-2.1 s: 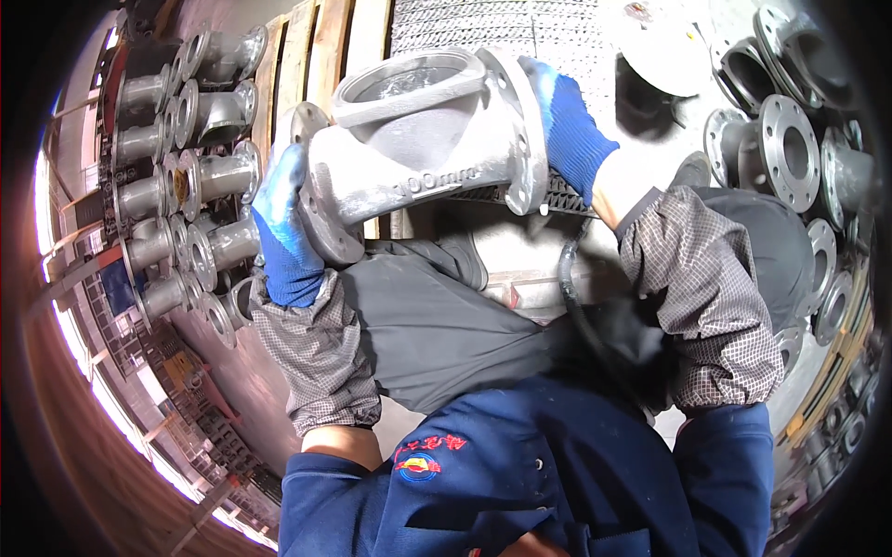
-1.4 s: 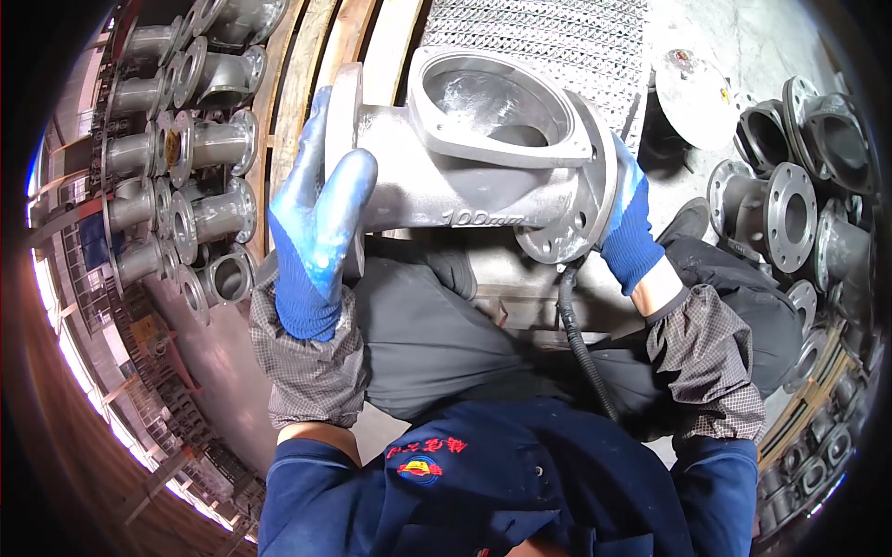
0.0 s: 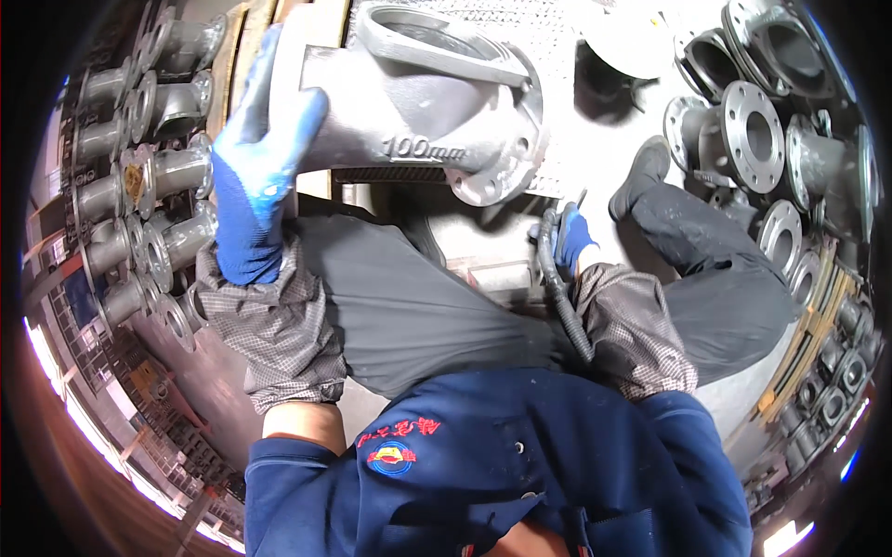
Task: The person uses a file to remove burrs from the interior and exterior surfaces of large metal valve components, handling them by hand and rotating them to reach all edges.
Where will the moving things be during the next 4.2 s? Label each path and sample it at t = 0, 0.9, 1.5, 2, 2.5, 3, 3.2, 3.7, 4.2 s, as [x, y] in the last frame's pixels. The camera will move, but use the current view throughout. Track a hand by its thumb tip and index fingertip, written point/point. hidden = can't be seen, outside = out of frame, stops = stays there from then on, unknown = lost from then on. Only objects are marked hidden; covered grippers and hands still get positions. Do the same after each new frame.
grey flanged metal valve body: [411, 111] [416, 107] [425, 106] [439, 109] [431, 102] [428, 99] [426, 95] stops
pneumatic die grinder with black hose: [548, 234] [315, 155] [307, 172] [597, 31] [610, 9] [561, 52] [543, 43] stops
flat dark metal file: [576, 212] [341, 146] [481, 49] [601, 2] outside [563, 30] [545, 25] stops
left hand: [316, 101]/[284, 45] [321, 116]/[293, 50] [318, 105]/[314, 46] [357, 96]/[315, 25] [338, 67]/[342, 6] [331, 71]/[326, 10] [327, 69]/[322, 11] stops
right hand: [573, 195]/[548, 213] [340, 207]/[360, 173] [347, 147]/[325, 202] [583, 41]/[565, 35] [620, 43]/[592, 16] [572, 62]/[539, 47] [562, 58]/[530, 42] stops

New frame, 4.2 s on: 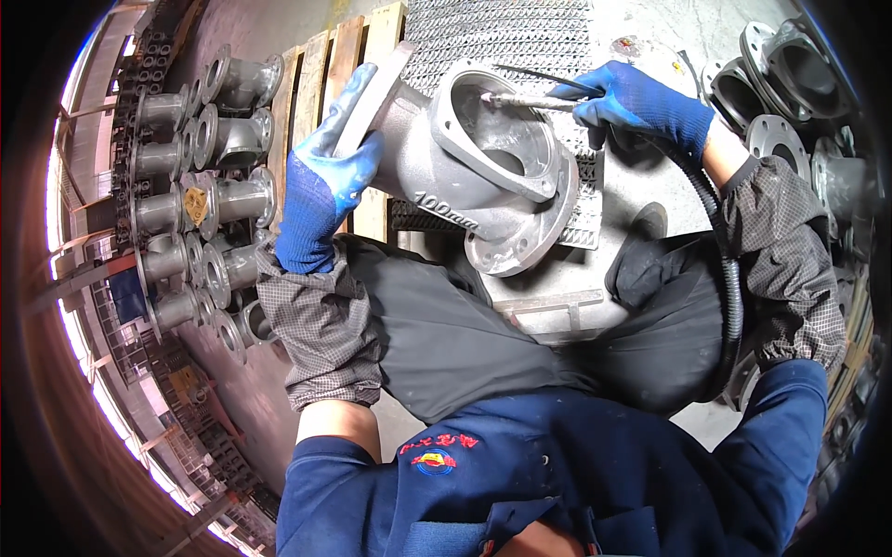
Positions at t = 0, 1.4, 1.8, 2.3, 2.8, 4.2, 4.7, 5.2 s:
grey flanged metal valve body: [463, 159] [468, 156] [464, 156] [454, 167] [442, 175] [474, 169] [471, 135] [460, 121]
pneumatic die grinder with black hose: [564, 104] [569, 104] [570, 100] [628, 85] [571, 207] [591, 201] [592, 181] [579, 175]
flat dark metal file: [571, 84] [574, 86] [572, 83] [580, 124] [584, 157] [609, 140] [614, 135] [605, 130]
left hand: [377, 137]/[366, 83] [380, 137]/[369, 76] [379, 136]/[365, 85] [365, 157]/[379, 140] [373, 165]/[352, 116] [434, 204]/[374, 113] [409, 108]/[437, 65] [387, 135]/[351, 85]
right hand: [583, 112]/[557, 99] [584, 111]/[558, 95] [587, 110]/[559, 94] [621, 88]/[613, 80] [567, 164]/[560, 164] [594, 139]/[581, 135] [593, 145]/[584, 141] [579, 135]/[572, 132]

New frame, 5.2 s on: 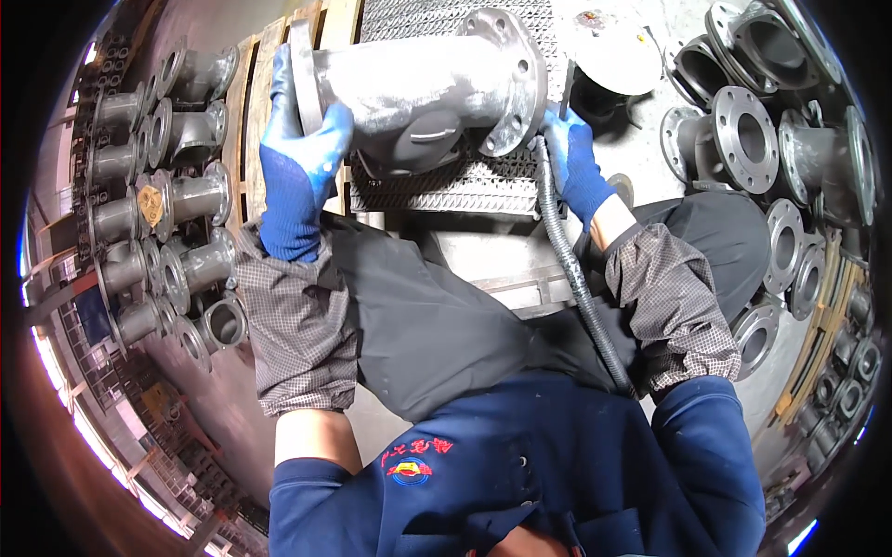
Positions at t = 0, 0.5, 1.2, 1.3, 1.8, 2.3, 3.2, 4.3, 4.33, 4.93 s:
grey flanged metal valve body: [418, 91] [415, 64] [411, 52] [414, 55] [398, 59] [426, 64] [424, 75] [407, 62] [405, 61] [407, 99]
pneumatic die grinder with black hose: [541, 146] [538, 79] [563, 63] [562, 75] [568, 89] [600, 43] [618, 94] [626, 137] [621, 138] [558, 251]
flat dark metal file: [566, 100] [574, 74] [612, 81] [622, 90] [618, 90] [663, 78] [667, 106] hidden hidden [575, 41]
left hand: [342, 107]/[305, 60] [352, 32]/outside [358, 100]/[326, 57] [358, 102]/[323, 59] [354, 88]/[311, 50] [376, 12]/outside [342, 108]/[334, 59] [524, 78]/[488, 41] [509, 69]/[459, 22] [277, 72]/[282, 58]
right hand: [540, 107]/[532, 105] [538, 72]/[532, 74] [578, 77]/[563, 72] [583, 98]/[569, 90] [592, 112]/[581, 100] [650, 78]/[602, 70] [634, 179]/[624, 115] [608, 139]/[608, 149] [612, 140]/[613, 151] [547, 40]/[528, 54]

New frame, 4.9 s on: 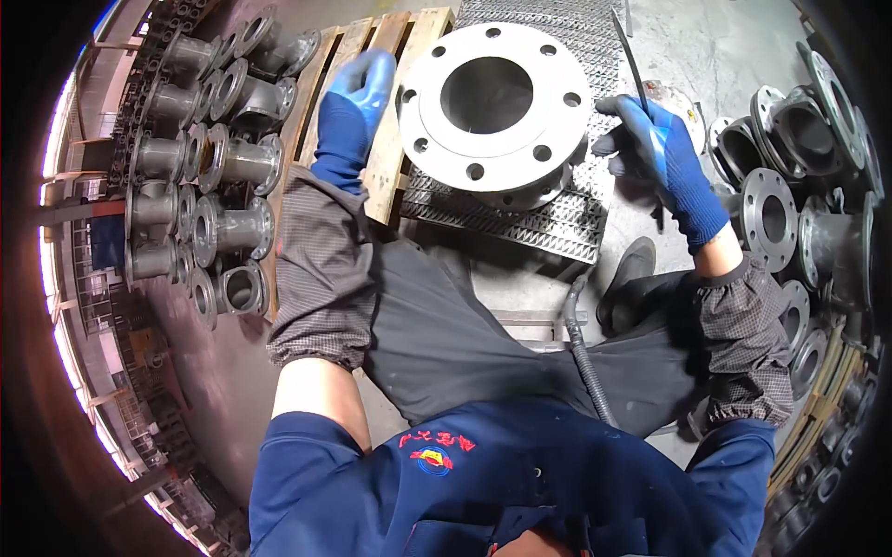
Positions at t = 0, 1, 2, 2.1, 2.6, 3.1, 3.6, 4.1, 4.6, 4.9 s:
grey flanged metal valve body: [495, 123] [601, 186] [579, 149] [575, 143] [540, 149] [524, 150] stops
pneumatic die grinder with black hose: [576, 292] [576, 292] [576, 292] [576, 292] [596, 281] [667, 250] [522, 219] [486, 231] [372, 322] [456, 245]
flat dark metal file: [644, 109] [725, 191] [692, 187] [713, 184] [617, 253] [620, 255] [625, 259] [637, 269] [804, 241] [728, 100]
left hand: [384, 62]/[389, 52] [635, 201]/[635, 135] [525, 101]/[545, 67] [510, 94]/[531, 59] [458, 115]/[467, 113] [474, 122]/[485, 110] [572, 216]/[593, 171] [503, 141]/[584, 151] [627, 239]/[648, 258] [632, 310]/[629, 302]
right hand: [622, 103]/[603, 111] [705, 188]/[695, 180] [692, 159]/[670, 171] [698, 167]/[668, 173] [610, 250]/[593, 265] [687, 226]/[670, 223] [556, 278]/[572, 260] [571, 264]/[560, 231] [692, 194]/[693, 150] [663, 141]/[667, 130]

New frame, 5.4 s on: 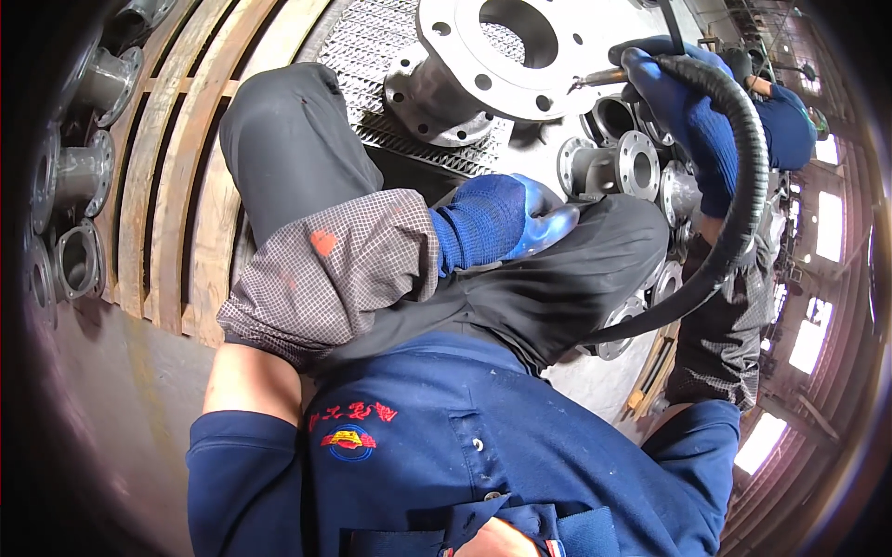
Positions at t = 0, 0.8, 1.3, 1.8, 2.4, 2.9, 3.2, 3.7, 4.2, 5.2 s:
grey flanged metal valve body: [485, 67] [485, 67] [485, 67] [485, 67] [485, 67] [485, 67] [485, 67] [498, 51] [558, 89] [544, 114]
pneumatic die grinder with black hose: [630, 74] [645, 33] [711, 65] [648, 166] [610, 183] [606, 157] [531, 186] stops
flat dark metal file: [676, 39] [667, 24] [685, 160] [648, 163] [612, 167] [606, 119] [602, 98] [590, 84] [615, 126] [619, 132]
left hand: [563, 221]/[550, 215] [551, 228]/[545, 219] [565, 195]/[565, 200] [626, 155]/[641, 165] [598, 126]/[588, 153] [627, 83]/[602, 77] outside outside [534, 33]/[526, 15] [607, 103]/[580, 86]
right hand: [621, 53]/[615, 47] [636, 23]/[615, 25] [712, 90]/[678, 72] [616, 218]/[605, 191] [576, 159]/[549, 169] [593, 151]/[569, 157] [587, 106]/[562, 116] [577, 74]/[556, 93] [592, 123]/[586, 109] [599, 124]/[584, 125]

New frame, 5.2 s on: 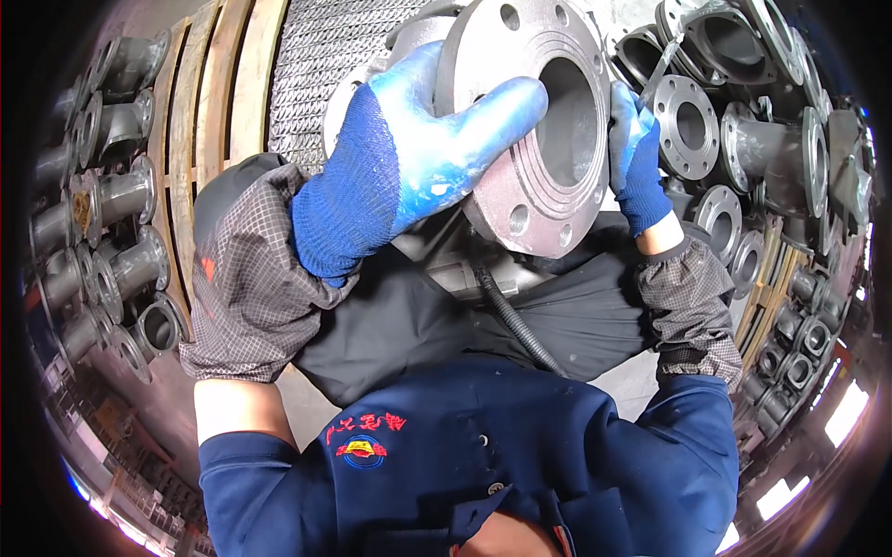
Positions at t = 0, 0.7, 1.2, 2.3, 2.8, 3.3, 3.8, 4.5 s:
grey flanged metal valve body: [481, 125] [295, 78] [131, 124] [153, 61] [199, 38] [197, 23] [170, 31] [180, 25]
flat dark metal file: [647, 95] outside hidden [379, 19] [376, 19] [381, 27] [367, 18] [372, 17]
left hand: [531, 97]/[506, 71] [261, 27]/[299, 20] [117, 149]/[129, 127] [180, 63]/[147, 60] [189, 0]/outside outside [173, 13]/outside outside
right hand: [613, 90]/[598, 93] outside/[478, 6] [193, 16]/[186, 22] [368, 10]/outside [366, 14]/outside [362, 28]/[366, 3] [362, 12]/outside [369, 12]/outside

